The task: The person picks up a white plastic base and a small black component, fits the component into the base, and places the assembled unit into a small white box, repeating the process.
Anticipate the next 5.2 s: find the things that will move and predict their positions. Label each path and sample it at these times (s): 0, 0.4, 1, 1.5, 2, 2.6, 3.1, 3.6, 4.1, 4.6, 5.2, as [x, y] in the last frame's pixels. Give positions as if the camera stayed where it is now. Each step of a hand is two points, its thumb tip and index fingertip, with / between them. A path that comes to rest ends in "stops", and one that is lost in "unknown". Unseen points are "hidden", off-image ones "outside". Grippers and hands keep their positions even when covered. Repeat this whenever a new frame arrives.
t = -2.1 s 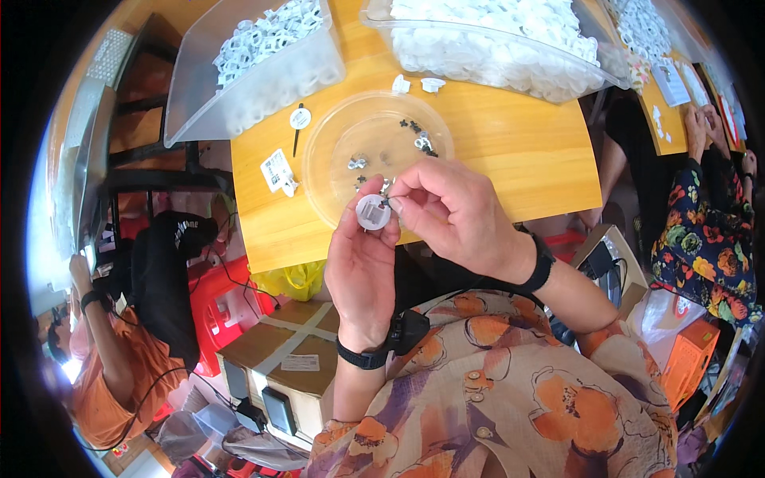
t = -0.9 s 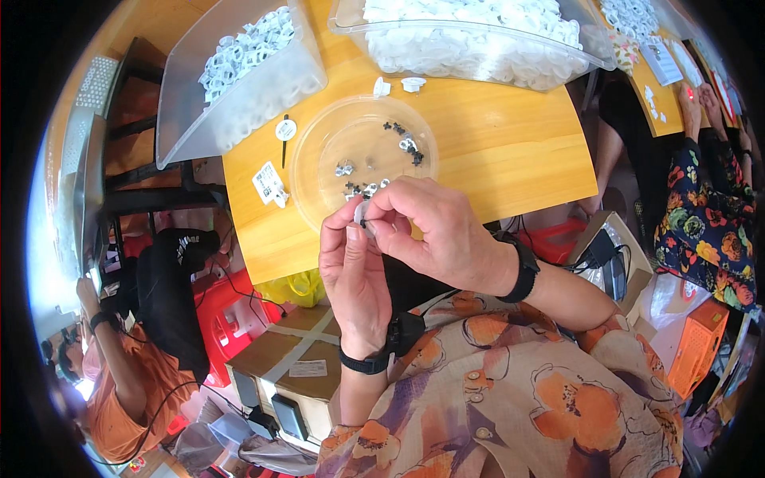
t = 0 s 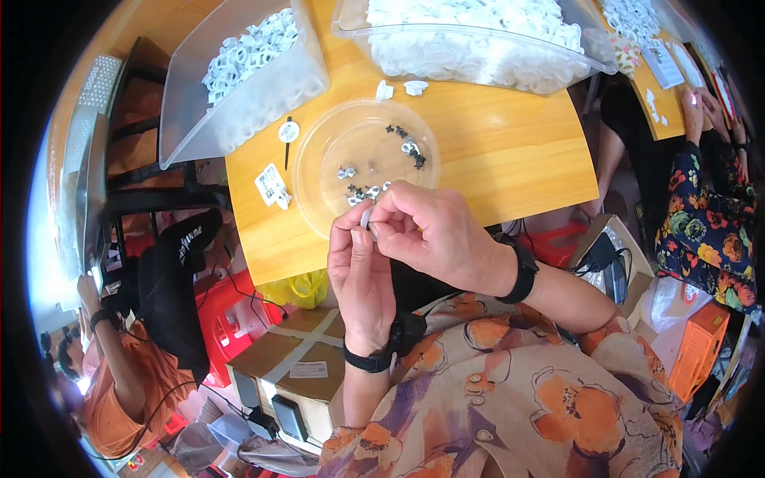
round white plastic base: [367, 220] [369, 219] [354, 197] hidden hidden hidden hidden hidden hidden hidden hidden
round white plastic base: [415, 87] [415, 87] [415, 87] [415, 87] [418, 89] [354, 245] [369, 239] [336, 246] [327, 228] [331, 223] [334, 219]
left hand: [355, 231]/[361, 203] [362, 230]/[360, 206] [316, 201]/[328, 176] [322, 194]/[340, 174] [364, 222]/[371, 201] [342, 241]/[346, 204] [368, 251]/[349, 210] [331, 254]/[327, 216] [311, 245]/[314, 207] [314, 232]/[321, 200] [315, 229]/[324, 194]
right hand: [380, 231]/[393, 221] [381, 226]/[389, 216] [419, 199]/[418, 188] [452, 109]/[446, 98] [430, 99]/[431, 95] [383, 240]/[369, 226] [382, 235]/[373, 223] [354, 239]/[349, 236] [434, 116]/[434, 113] [406, 141]/[413, 142] [406, 147]/[414, 146]

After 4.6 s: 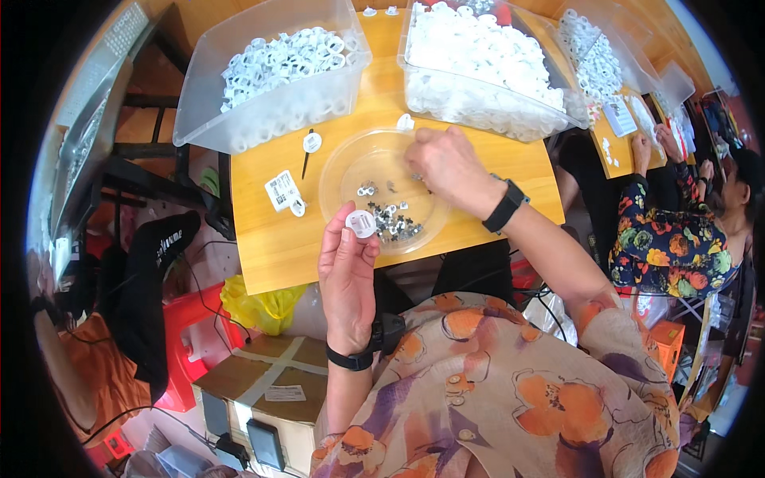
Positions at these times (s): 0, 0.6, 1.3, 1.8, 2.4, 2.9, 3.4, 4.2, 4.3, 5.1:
round white plastic base: [361, 223] [365, 220] [394, 218] [409, 228] [418, 232] [411, 224] [403, 216] [404, 201] stops
left hand: [345, 230]/[348, 204] [346, 227]/[351, 199] [374, 223]/[378, 202] [382, 216]/[393, 212] [391, 222]/[401, 213] [386, 221]/[392, 217] [380, 216]/[372, 190] [393, 215]/[382, 189] [393, 216]/[383, 190] [399, 222]/[377, 191]
right hand: [421, 166]/[425, 168] [418, 172]/[423, 172] [410, 199]/[399, 198] [417, 209]/[410, 205] [412, 201]/[400, 192] [417, 213]/[423, 211] [413, 223]/[410, 229] [423, 201]/[421, 204] [421, 202]/[418, 205] [420, 201]/[422, 198]

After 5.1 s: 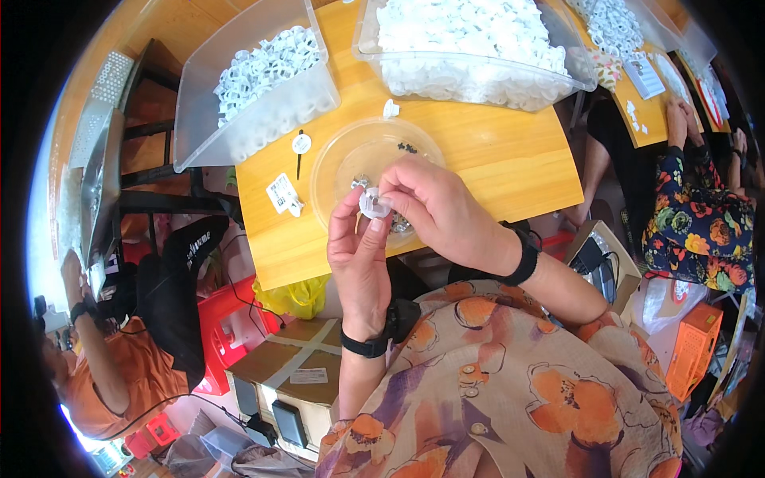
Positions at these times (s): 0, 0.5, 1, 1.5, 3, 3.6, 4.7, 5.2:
round white plastic base: [374, 203] [374, 204] [381, 202] [373, 201] [375, 206] [375, 206] [338, 208] [343, 209]
left hand: [377, 219]/[355, 189] [383, 219]/[358, 191] [383, 218]/[368, 188] [374, 209]/[367, 187] [361, 212]/[362, 189] [365, 210]/[366, 185] [322, 222]/[320, 194] [325, 221]/[329, 193]
right hand: [391, 198]/[394, 194] [396, 209]/[400, 202] [394, 200]/[398, 192] [387, 197]/[394, 191] [387, 200]/[385, 199] [391, 201]/[387, 196] [388, 192]/[389, 191] [390, 181]/[389, 181]

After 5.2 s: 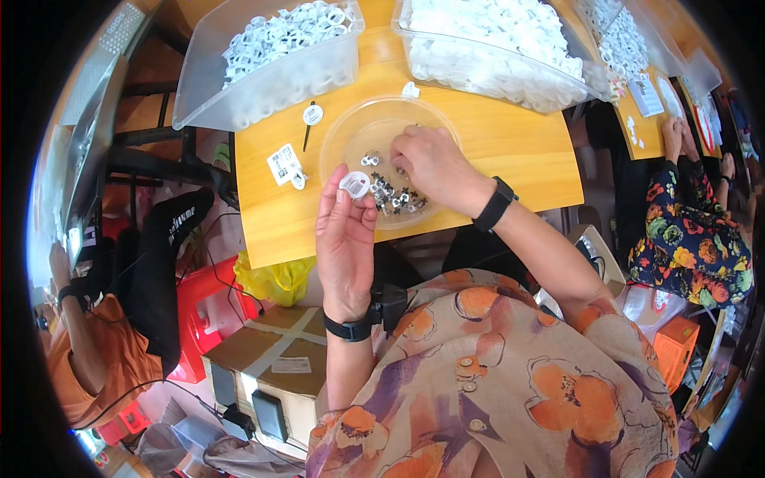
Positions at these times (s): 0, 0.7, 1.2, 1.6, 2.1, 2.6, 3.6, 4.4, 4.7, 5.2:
round white plastic base: [354, 184] [355, 185] [360, 186] [387, 187] [391, 195] [393, 203] [390, 181] [386, 173] [378, 176] [375, 177]
small black component: hidden hidden hidden [373, 167] [383, 176] [391, 180] [402, 179] [397, 176] [389, 180] [384, 180]
left hand: [335, 194]/[339, 167] [334, 194]/[342, 168] [335, 193]/[345, 168] [369, 182]/[371, 171] [370, 183]/[377, 177] [378, 185]/[386, 179] [371, 182]/[381, 160] [375, 186]/[372, 157] [368, 189]/[365, 161] [369, 189]/[365, 161]
right hand: [401, 163]/[399, 163] [378, 167]/[379, 169] [387, 156]/[391, 155] [380, 166]/[379, 168] [401, 171]/[404, 165] [413, 182]/[408, 173] [417, 184]/[421, 177] [409, 185]/[419, 180] [405, 185]/[408, 179] [399, 186]/[401, 185]

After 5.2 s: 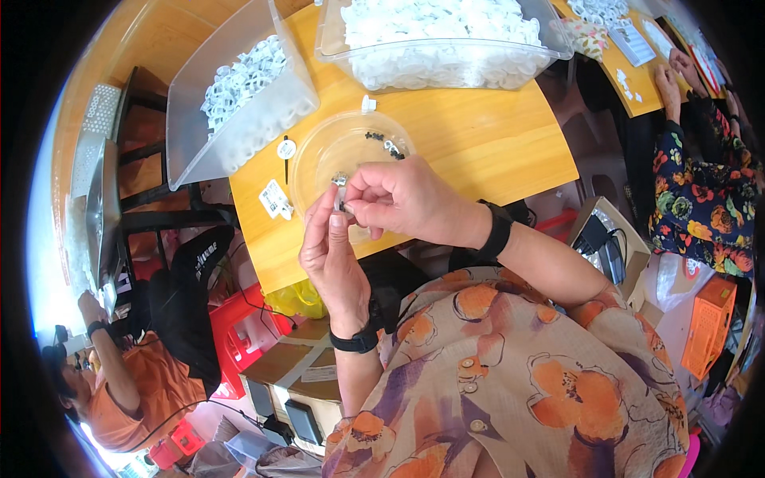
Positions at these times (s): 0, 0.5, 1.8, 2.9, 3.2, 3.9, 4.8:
round white plastic base: [341, 202] [345, 200] [340, 198] [169, 85] hidden hidden hidden
round white plastic base: [368, 104] [368, 104] [368, 104] [368, 104] [368, 104] hidden [409, 110]
right hand: [356, 210]/[360, 208] [358, 203]/[367, 196] [352, 207]/[357, 196] [429, 141]/[431, 145] [411, 111]/[400, 101] [396, 110]/[397, 107] [415, 123]/[409, 103]

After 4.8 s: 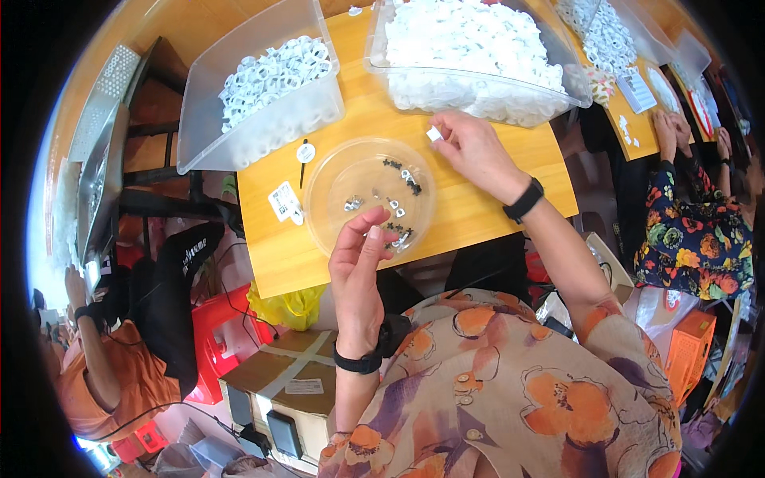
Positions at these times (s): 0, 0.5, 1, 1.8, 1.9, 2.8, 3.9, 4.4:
round white plastic base: [434, 134] [376, 214] [352, 219] [350, 226] [351, 225] [355, 228] [383, 232] [389, 232]
left hand: [374, 227]/[379, 211] [367, 224]/[367, 197] [348, 231]/[342, 201] [335, 237]/[335, 211] [336, 236]/[337, 211] [339, 237]/[340, 215] [360, 231]/[371, 221] [362, 228]/[372, 221]
right hand: [437, 146]/[434, 127] [397, 220]/[387, 204] [411, 163]/[411, 160] [409, 150]/[410, 153] [406, 158]/[410, 160] [413, 159]/[416, 158] [383, 218]/[376, 213] [395, 217]/[392, 213]

